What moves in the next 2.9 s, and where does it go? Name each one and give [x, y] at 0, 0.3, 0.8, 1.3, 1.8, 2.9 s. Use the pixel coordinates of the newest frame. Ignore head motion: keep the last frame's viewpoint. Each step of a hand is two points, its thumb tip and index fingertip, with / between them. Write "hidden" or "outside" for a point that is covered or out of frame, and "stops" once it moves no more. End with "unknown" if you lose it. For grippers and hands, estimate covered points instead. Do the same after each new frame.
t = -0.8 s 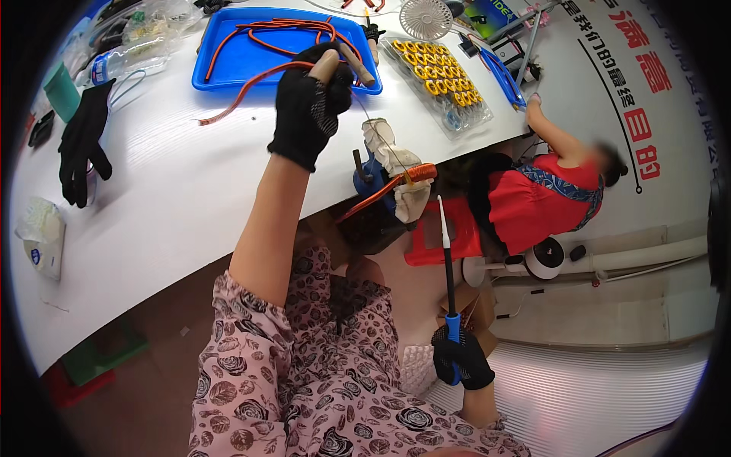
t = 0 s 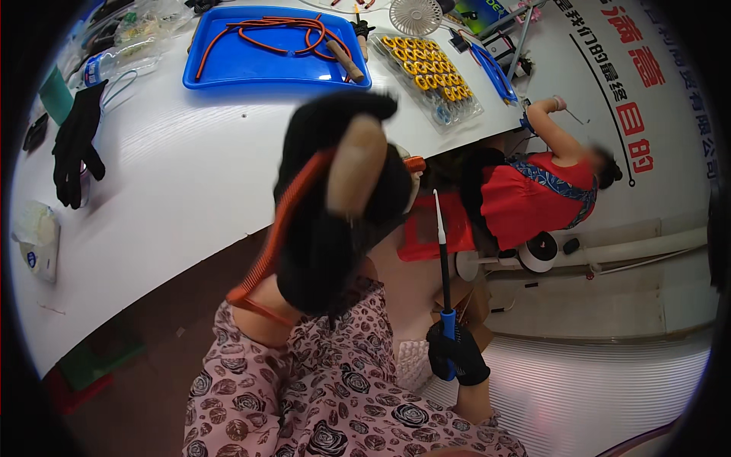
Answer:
blue-handled hook tool: [445, 280] [441, 277] [430, 261] [434, 256] [450, 347] [445, 273]
orange copper wire bundle: [286, 211] [250, 37] [347, 51] [355, 51] [455, 291] [248, 240]
left hand: [339, 153]/[371, 121] [324, 31]/[338, 31] [379, 54]/[368, 61] [391, 61]/[376, 73] [423, 256]/[446, 243] [292, 180]/[312, 137]
right hand: [436, 338]/[432, 336] [433, 339]/[430, 334] [429, 315]/[426, 310] [442, 315]/[444, 309] [452, 400]/[451, 395] [435, 326]/[434, 323]

